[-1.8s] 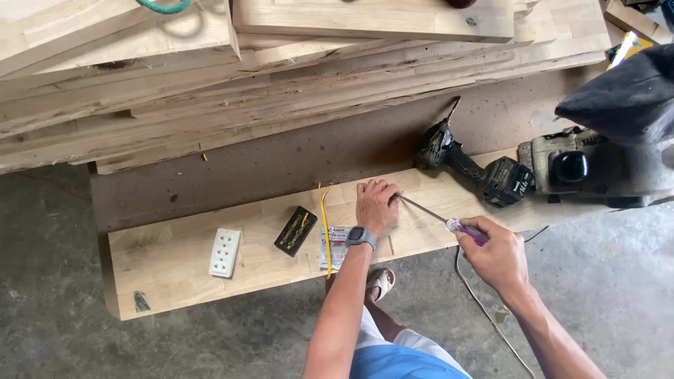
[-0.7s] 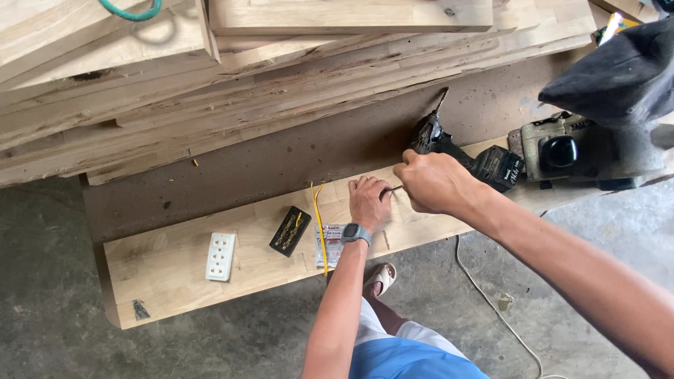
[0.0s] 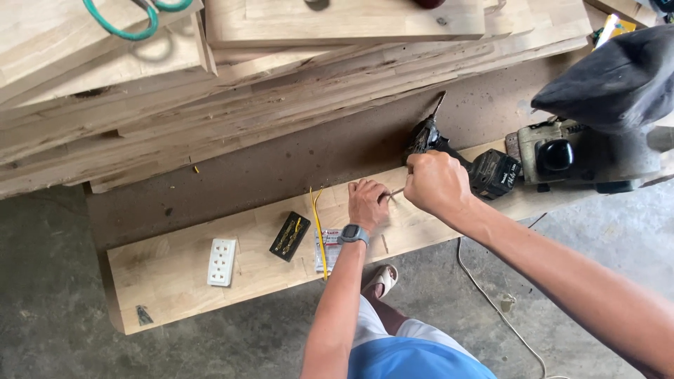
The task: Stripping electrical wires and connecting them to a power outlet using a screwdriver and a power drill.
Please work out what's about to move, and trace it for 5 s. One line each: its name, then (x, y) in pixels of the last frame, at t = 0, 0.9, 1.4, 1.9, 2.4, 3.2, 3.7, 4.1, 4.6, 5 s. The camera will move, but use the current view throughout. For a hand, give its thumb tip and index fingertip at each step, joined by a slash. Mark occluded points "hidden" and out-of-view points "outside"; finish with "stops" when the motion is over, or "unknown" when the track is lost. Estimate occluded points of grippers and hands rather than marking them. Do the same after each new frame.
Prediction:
screwdriver with purple and clear handle: (401, 191) hidden hidden hidden (436, 217) (439, 216) (441, 215) (453, 217) (513, 221) (448, 234)
left hand: (387, 197)/(388, 196) (382, 195)/(383, 199) (385, 196)/(384, 197) (388, 196)/(386, 197) (387, 195)/(387, 196) (388, 196)/(387, 195) (388, 196)/(387, 196) (389, 198)/(388, 196) (388, 195)/(385, 195) (365, 212)/(367, 212)
right hand: (415, 174)/(415, 179) (386, 185)/(391, 170) (393, 197)/(390, 183) (398, 194)/(389, 174) (416, 190)/(405, 176) (399, 192)/(414, 177) (406, 195)/(408, 185) (419, 206)/(421, 193) (442, 213)/(450, 193) (433, 244)/(439, 226)

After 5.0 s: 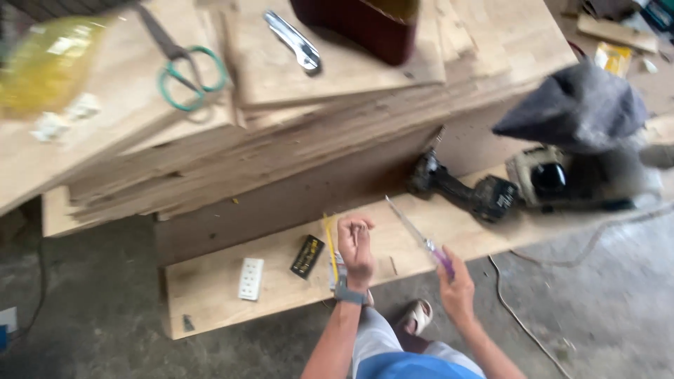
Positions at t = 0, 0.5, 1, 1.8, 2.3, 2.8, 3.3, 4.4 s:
screwdriver with purple and clear handle: (424, 242) (371, 223) (366, 214) (379, 215) (343, 205) (343, 205) (343, 205) (336, 218)
small brass plug pin with screw: (355, 231) (307, 228) (286, 194) (290, 177) (290, 166) (310, 172) (301, 172) hidden
left hand: (361, 228)/(364, 229) (308, 226)/(311, 228) (282, 196)/(289, 190) (287, 173)/(288, 171) (285, 163)/(292, 162) (299, 173)/(306, 168) (296, 177)/(300, 163) (200, 175)/(206, 177)
right hand: (440, 265)/(445, 248) (394, 245)/(400, 226) (392, 242)/(404, 218) (395, 239)/(399, 212) (351, 191)/(344, 186) (311, 176)/(322, 182) (311, 173)/(310, 174) (375, 234)/(360, 233)

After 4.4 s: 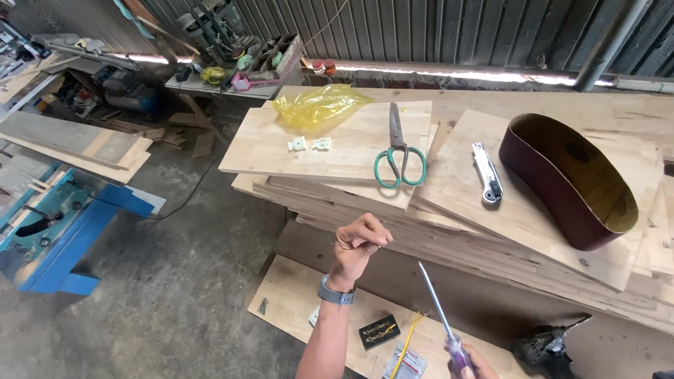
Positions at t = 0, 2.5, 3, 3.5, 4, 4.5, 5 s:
screwdriver with purple and clear handle: (450, 336) (426, 331) (446, 309) (440, 302) (447, 317) (465, 350) hidden
small brass plug pin with screw: hidden (372, 244) (365, 239) (365, 239) (359, 238) (381, 240) (417, 261)
left hand: (378, 241)/(382, 245) (371, 232)/(377, 242) (366, 232)/(374, 238) (361, 232)/(373, 238) (354, 232)/(363, 239) (376, 233)/(386, 242) (410, 257)/(418, 262)
right hand: (460, 364)/(445, 350) (434, 359)/(423, 350) (476, 340)/(476, 326) (473, 337)/(490, 327) (489, 345)/(491, 331) (479, 363)/(485, 353) (418, 265)/(419, 274)

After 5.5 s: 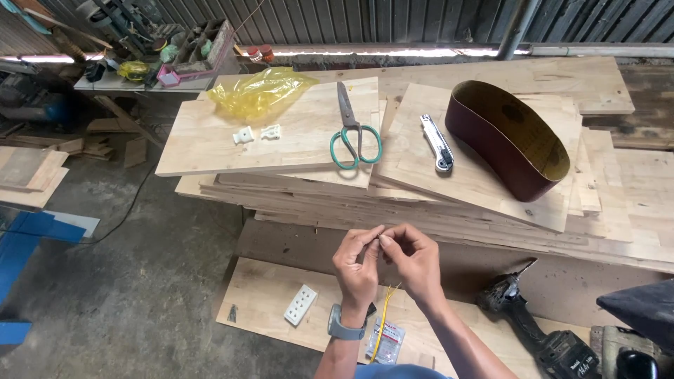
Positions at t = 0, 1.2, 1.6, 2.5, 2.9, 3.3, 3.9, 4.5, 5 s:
small brass plug pin with screw: (379, 237) (377, 244) (380, 252) (376, 257) (380, 260) (377, 256) (378, 255) (375, 246) (376, 248)
left hand: (377, 235)/(383, 226) (373, 248)/(377, 236) (379, 255)/(378, 248) (370, 259)/(372, 257) (377, 261)/(378, 260) (372, 258)/(376, 258) (373, 255)/(377, 261) (367, 244)/(373, 246) (373, 251)/(376, 247)
right hand: (383, 238)/(383, 241) (382, 248)/(381, 244) (384, 253)/(384, 251) (394, 254)/(384, 250) (389, 261)/(387, 261) (381, 258)/(386, 266) (388, 262)/(383, 266) (382, 245)/(376, 256) (378, 249)/(384, 254)

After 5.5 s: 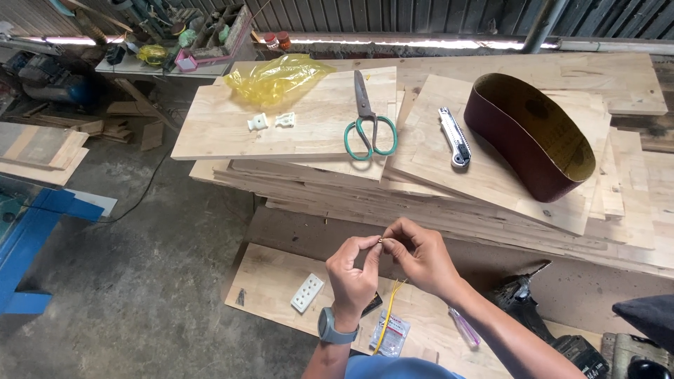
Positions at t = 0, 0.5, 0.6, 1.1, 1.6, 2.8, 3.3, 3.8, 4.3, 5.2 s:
small brass plug pin with screw: (380, 240) (375, 236) (375, 236) (385, 235) (382, 240) (391, 241) stops
left hand: (379, 243)/(379, 242) (374, 237)/(372, 235) (375, 237)/(374, 236) (383, 239)/(379, 232) (370, 234)/(382, 245) (383, 237)/(389, 247) (387, 239)/(390, 250) (386, 238)/(388, 266) (390, 242)/(392, 252) (387, 241)/(390, 250)
right hand: (384, 240)/(386, 245) (386, 243)/(380, 256) (385, 243)/(383, 255) (390, 240)/(387, 248) (385, 243)/(382, 250) (400, 245)/(395, 249) (399, 248)/(394, 252) (404, 249)/(396, 252) (401, 251)/(400, 256) (399, 251)/(400, 262)

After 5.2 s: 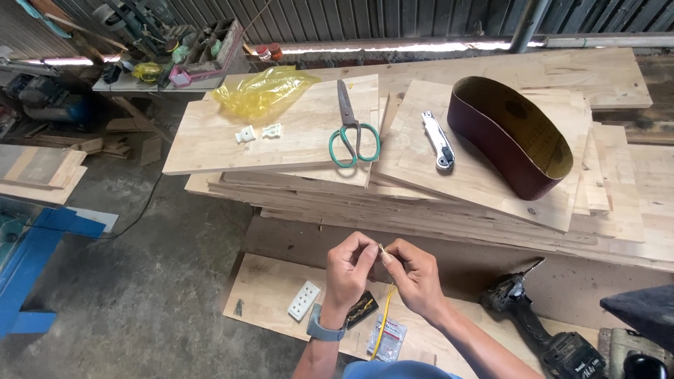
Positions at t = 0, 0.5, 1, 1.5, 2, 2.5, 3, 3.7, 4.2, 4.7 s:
small brass plug pin with screw: (380, 247) (382, 245) (382, 248) (382, 248) (384, 249) (383, 248) (387, 251) (394, 257) (397, 265) (394, 255)
left hand: (373, 245)/(377, 254) (378, 247)/(379, 253) (376, 251)/(377, 250) (382, 246)/(375, 255) (380, 248)/(378, 254) (380, 248)/(376, 254) (384, 251)/(383, 256) (391, 257)/(391, 260) (392, 267)/(392, 264) (390, 253)/(393, 253)
right hand: (385, 254)/(387, 266) (386, 253)/(388, 263) (385, 257)/(385, 265) (385, 256)/(386, 262) (388, 255)/(391, 266) (386, 256)/(393, 269) (392, 252)/(388, 258) (398, 251)/(390, 255) (395, 263)/(392, 256) (392, 250)/(389, 251)

